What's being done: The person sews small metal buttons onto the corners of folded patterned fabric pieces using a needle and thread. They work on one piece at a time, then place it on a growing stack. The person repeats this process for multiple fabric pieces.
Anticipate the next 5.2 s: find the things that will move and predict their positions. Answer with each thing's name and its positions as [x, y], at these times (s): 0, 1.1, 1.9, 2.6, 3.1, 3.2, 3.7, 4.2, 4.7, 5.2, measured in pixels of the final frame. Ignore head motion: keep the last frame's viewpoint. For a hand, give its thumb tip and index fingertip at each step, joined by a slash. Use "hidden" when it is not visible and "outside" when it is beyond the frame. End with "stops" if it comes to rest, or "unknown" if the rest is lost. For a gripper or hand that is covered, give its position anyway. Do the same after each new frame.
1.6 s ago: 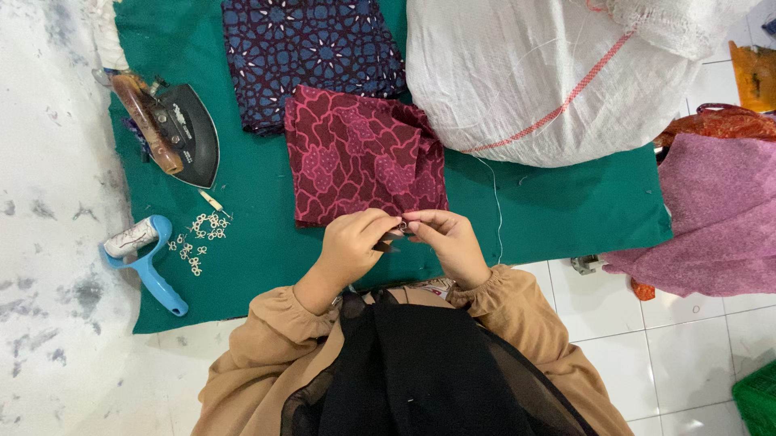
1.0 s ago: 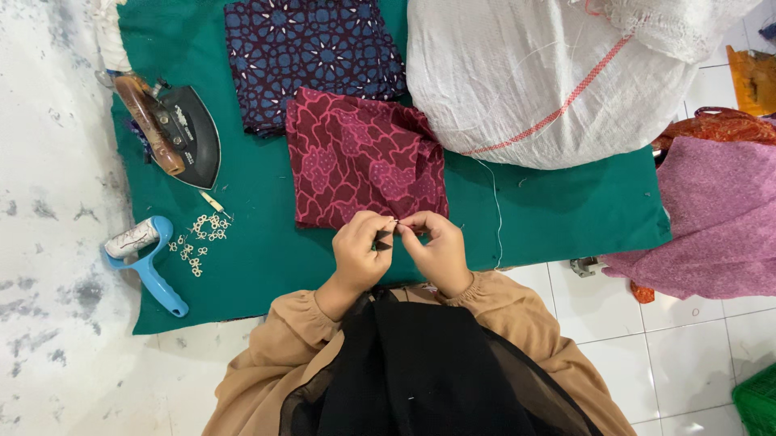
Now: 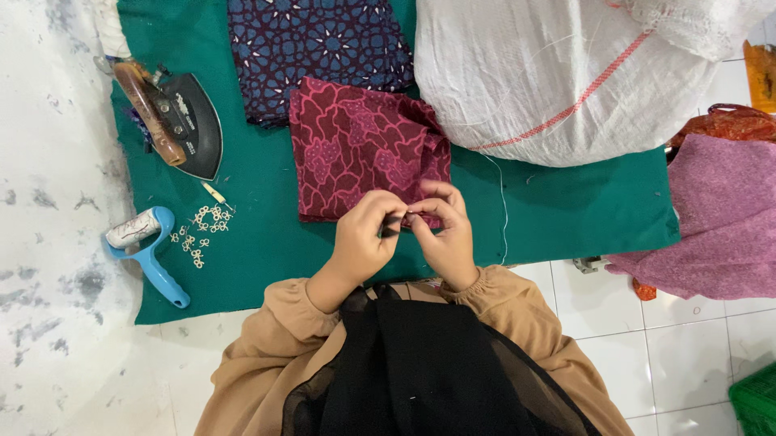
green thread snips with patterned strap: [388, 228] [385, 226] [381, 221] [383, 219] [381, 226] [380, 227] [378, 233] [374, 234] [362, 230] [251, 231]
left hand: [397, 217]/[400, 207] [404, 236]/[386, 222] [395, 224]/[382, 223] [397, 227]/[379, 225] [397, 233]/[385, 230] [397, 236]/[387, 231] [394, 240]/[385, 236] [391, 237]/[383, 239] [384, 222]/[381, 217] [269, 218]/[232, 218]
right hand: [415, 215]/[412, 208] [417, 217]/[421, 209] [409, 225]/[414, 224] [406, 219]/[409, 204] [406, 227]/[395, 210] [404, 229]/[393, 214] [404, 233]/[392, 220] [402, 234]/[395, 220] [399, 232]/[397, 218] [422, 217]/[413, 209]

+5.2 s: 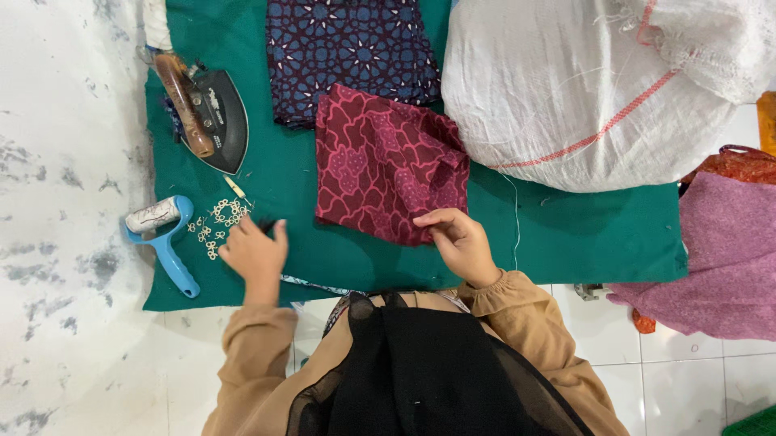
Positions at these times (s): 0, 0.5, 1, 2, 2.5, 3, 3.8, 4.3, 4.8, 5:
green thread snips with patterned strap: [263, 228] [248, 240] stops
left hand: [280, 217]/[244, 213] [414, 239]/[414, 231] [410, 229]/[409, 227] [403, 266]/[392, 263] [420, 241]/[415, 236] [400, 269]/[387, 248] [410, 227]/[405, 218] [394, 225]/[387, 222] [410, 232]/[404, 225] [410, 226]/[406, 223]
right hand: [433, 230]/[425, 221] [439, 232]/[443, 234] [432, 235]/[439, 240] [441, 229]/[435, 232] [433, 237]/[432, 240] [438, 236]/[439, 239] [432, 215]/[432, 219] stops

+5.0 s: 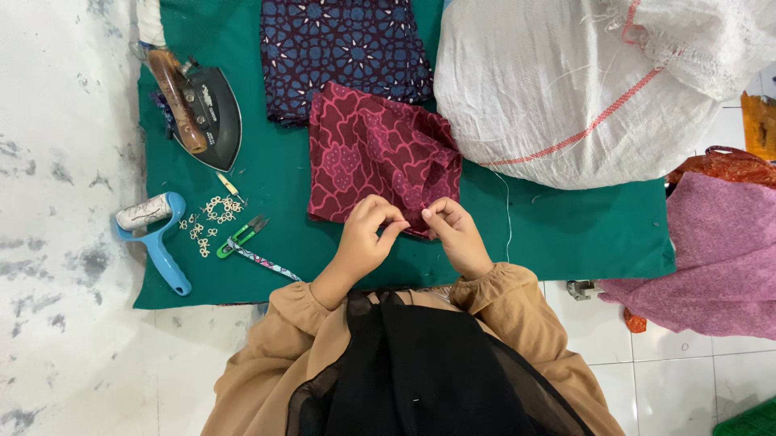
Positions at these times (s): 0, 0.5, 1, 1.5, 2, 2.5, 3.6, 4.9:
maroon floral folded fabric: [384, 161] [385, 161] [391, 167] [369, 155] [340, 80] [345, 53] [347, 75] [347, 75]
maroon floral folded fabric: hidden hidden hidden [394, 236] [394, 236] [394, 236] [394, 236] [365, 177]
green thread snips with patterned strap: [241, 237] [241, 237] [241, 237] hidden hidden hidden [249, 235] [411, 224]
left hand: [404, 224]/[400, 221] [342, 158]/[334, 151] [361, 99]/[347, 91] [312, 124]/[287, 122] [292, 44]/[275, 35] [301, 57]/[279, 52] [254, 247]/[237, 231] [417, 242]/[398, 235]
right hand: [426, 212]/[428, 217] [431, 235]/[429, 226] [427, 163]/[431, 155] [418, 146]/[423, 132] [370, 46]/[387, 49] [384, 65]/[389, 58] [466, 225]/[466, 219] [428, 228]/[428, 221]

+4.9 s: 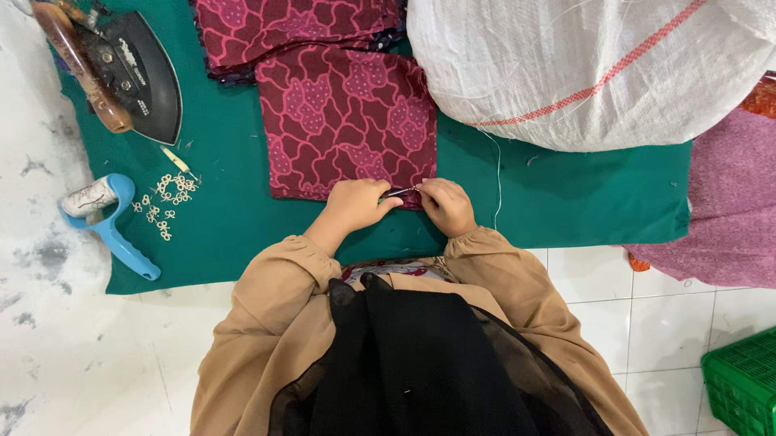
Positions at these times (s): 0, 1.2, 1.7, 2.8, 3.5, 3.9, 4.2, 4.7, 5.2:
left hand: [405, 200]/[386, 192] [400, 209]/[391, 183] [398, 205]/[380, 189] [393, 198]/[373, 189] [392, 194]/[375, 183] [390, 196]/[377, 182] [390, 200]/[374, 187] stops
right hand: [416, 186]/[415, 180] [407, 182]/[411, 167] [411, 186]/[412, 176] [403, 191]/[407, 177] stops

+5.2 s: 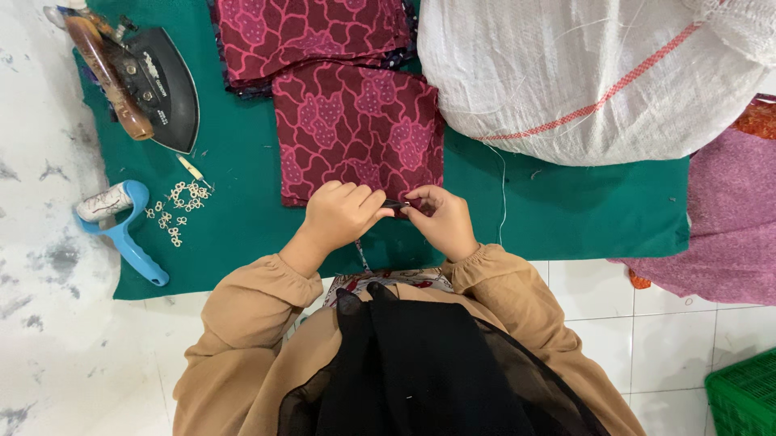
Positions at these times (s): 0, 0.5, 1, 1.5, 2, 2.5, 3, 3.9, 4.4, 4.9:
left hand: [393, 211]/[376, 199] [395, 212]/[382, 195] [399, 209]/[396, 195] [391, 209]/[393, 200] [395, 205]/[395, 197] [390, 213]/[380, 208] stops

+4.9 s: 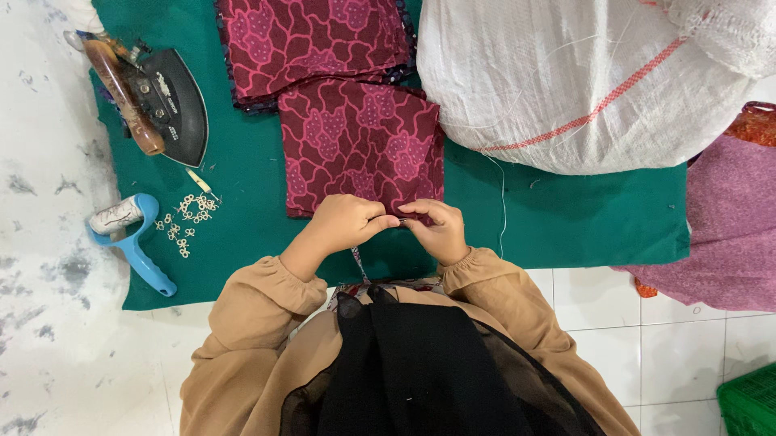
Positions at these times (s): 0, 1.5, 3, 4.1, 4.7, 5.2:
green thread snips with patterned strap: [390, 217] [379, 183] [382, 212] [378, 194] [376, 193] [386, 187]
left hand: [397, 223]/[379, 222] [399, 196]/[398, 195] [395, 217]/[385, 214] [399, 198]/[393, 208] [397, 198]/[391, 205] [402, 189]/[396, 194]
right hand: [404, 220]/[404, 207] [401, 212]/[408, 205] [409, 202]/[412, 197] [413, 211]/[412, 211] [412, 207]/[410, 197] [407, 212]/[423, 185]

